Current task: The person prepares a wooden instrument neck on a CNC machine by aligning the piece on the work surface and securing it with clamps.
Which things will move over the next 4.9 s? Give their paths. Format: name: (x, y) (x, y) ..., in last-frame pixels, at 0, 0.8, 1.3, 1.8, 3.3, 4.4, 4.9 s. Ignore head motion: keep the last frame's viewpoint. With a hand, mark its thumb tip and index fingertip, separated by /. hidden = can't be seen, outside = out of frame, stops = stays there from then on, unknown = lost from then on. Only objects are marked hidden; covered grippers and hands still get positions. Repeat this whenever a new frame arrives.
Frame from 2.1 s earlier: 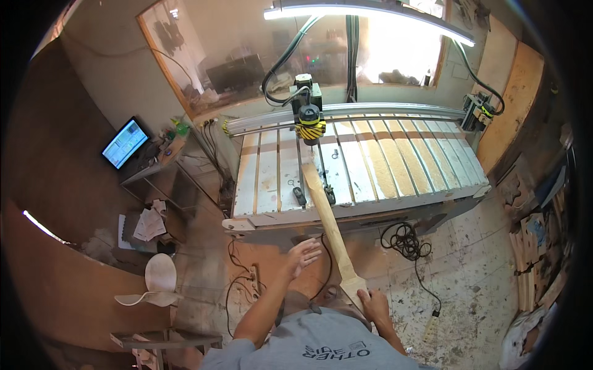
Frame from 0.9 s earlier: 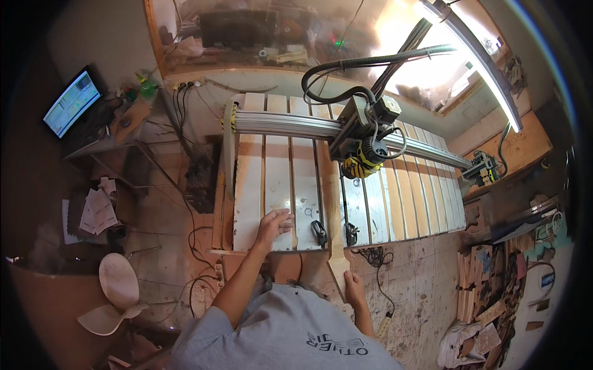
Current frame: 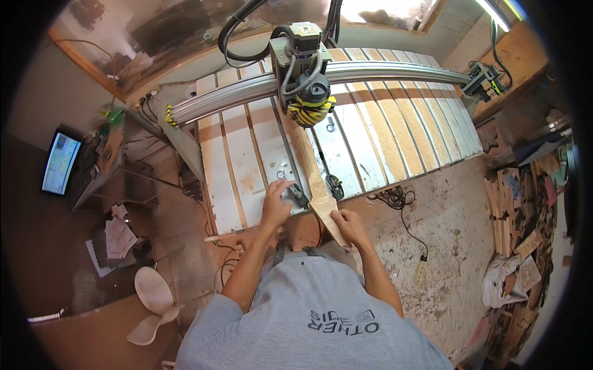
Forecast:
left hand: (284, 203)/(291, 182) (317, 217)/(325, 199) (316, 221)/(326, 209) (313, 220)/(321, 208) (313, 221)/(324, 207) (322, 220)/(329, 206) (322, 220)/(328, 206)
right hand: (332, 212)/(337, 222) (330, 189)/(334, 180) (331, 192)/(333, 181) (334, 194)/(328, 186) (340, 188)/(333, 185) (339, 192)/(337, 189) (337, 189)/(336, 182)

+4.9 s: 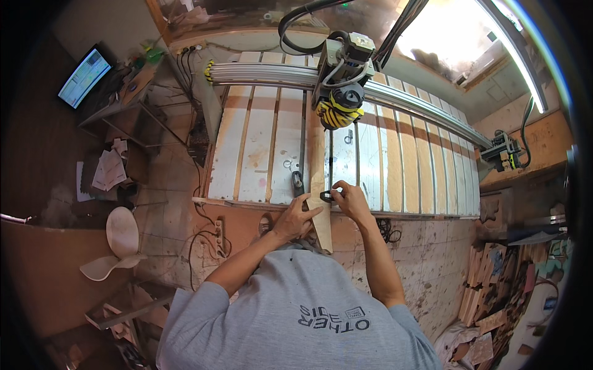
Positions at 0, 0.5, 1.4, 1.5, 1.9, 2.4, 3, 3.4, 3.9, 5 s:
left hand: (310, 220)/(322, 208) (308, 219)/(321, 208) (304, 218)/(319, 208) (294, 212)/(310, 201) (285, 192)/(306, 180) (307, 192)/(297, 173) (302, 191)/(300, 174) (299, 187)/(300, 176) (301, 191)/(305, 179) (299, 198)/(302, 181)
right hand: (335, 196)/(336, 190) (335, 204)/(334, 192) (329, 194)/(337, 193) (332, 192)/(338, 190) (337, 200)/(334, 186) (339, 200)/(334, 187) (334, 200)/(332, 187) (318, 202)/(322, 180) (313, 192)/(315, 173) (323, 184)/(321, 174)

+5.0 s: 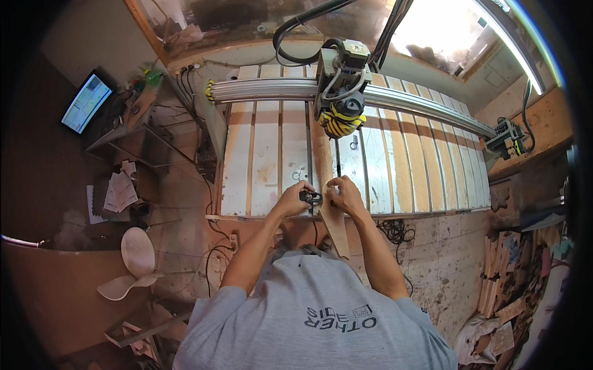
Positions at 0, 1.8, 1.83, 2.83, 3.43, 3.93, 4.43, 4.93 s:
left hand: (309, 207)/(311, 190) (306, 207)/(307, 188) (306, 207)/(307, 188) (307, 209)/(312, 195) (304, 187)/(306, 172) (313, 186)/(313, 167) stops
right hand: (331, 192)/(329, 183) (330, 212)/(332, 183) (329, 212)/(331, 183) (339, 211)/(339, 196) (336, 217)/(342, 214) (323, 224)/(328, 224) (325, 224)/(330, 224) (330, 222)/(335, 220)

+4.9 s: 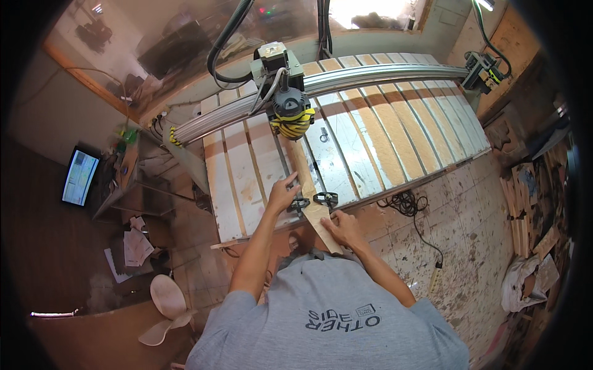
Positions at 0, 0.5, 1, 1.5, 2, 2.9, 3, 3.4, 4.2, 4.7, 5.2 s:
left hand: (300, 188)/(296, 172) (323, 207)/(318, 191) (325, 207)/(321, 193) (321, 209)/(309, 185) (331, 205)/(326, 190) (329, 203)/(336, 181) (329, 201)/(336, 180) (329, 201)/(327, 184) (329, 200)/(325, 187) (329, 200)/(323, 184) (286, 212)/(289, 197)
right hand: (326, 219)/(332, 215) (333, 201)/(324, 195) (328, 192)/(339, 195) (331, 194)/(334, 191) (332, 195)/(333, 191) (330, 196)/(330, 190) (329, 195)/(331, 189) (332, 198)/(331, 193) (332, 190)/(340, 199) (333, 198)/(334, 189) (325, 192)/(323, 189)

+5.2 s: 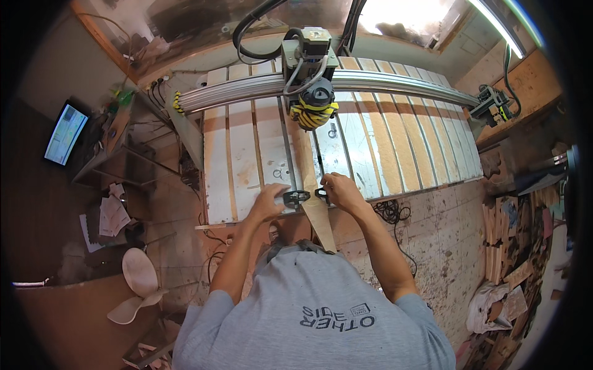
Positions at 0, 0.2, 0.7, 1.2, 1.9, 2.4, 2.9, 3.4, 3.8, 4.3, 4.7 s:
wooden guitar neck: (307, 166) (307, 166) (307, 166) (307, 166) (307, 166) (307, 166) (307, 166) (304, 162) (304, 161) (306, 153) (302, 153)
black hold-down clamp: (296, 197) (292, 197) (280, 198) (290, 197) (284, 197) (294, 199) stops
left hand: (282, 201)/(287, 187) (295, 208)/(293, 191) (295, 205)/(293, 192) (299, 206)/(296, 192) (298, 204)/(297, 193) (297, 206)/(301, 194) (293, 206)/(287, 189) (316, 218)/(298, 216) (318, 214)/(305, 215) (316, 219)/(305, 218) (319, 230)/(301, 228)
right hand: (325, 188)/(324, 184) (313, 191)/(307, 187) (297, 194)/(299, 193) (307, 178)/(297, 176) (293, 197)/(304, 195) (328, 174)/(332, 174) (319, 180)/(314, 171) (315, 182)/(307, 170) (314, 178)/(303, 168) (316, 172)/(309, 166) (317, 112)/(316, 101)

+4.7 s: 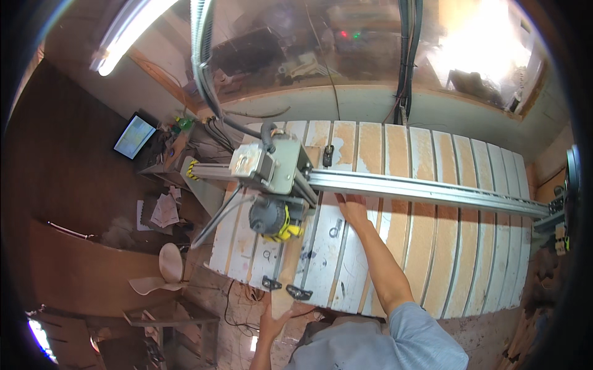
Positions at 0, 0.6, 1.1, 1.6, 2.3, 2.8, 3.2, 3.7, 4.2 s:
wooden guitar neck: (295, 242) (298, 232) (296, 231) (296, 229) stops
right hand: (338, 194)/(340, 181) (328, 161)/(319, 142) (318, 156)/(323, 150) (317, 166)/(322, 154) (316, 158)/(324, 150) (321, 159)/(321, 156) (320, 162)/(322, 150) (322, 167)/(322, 155) (328, 173)/(321, 157)

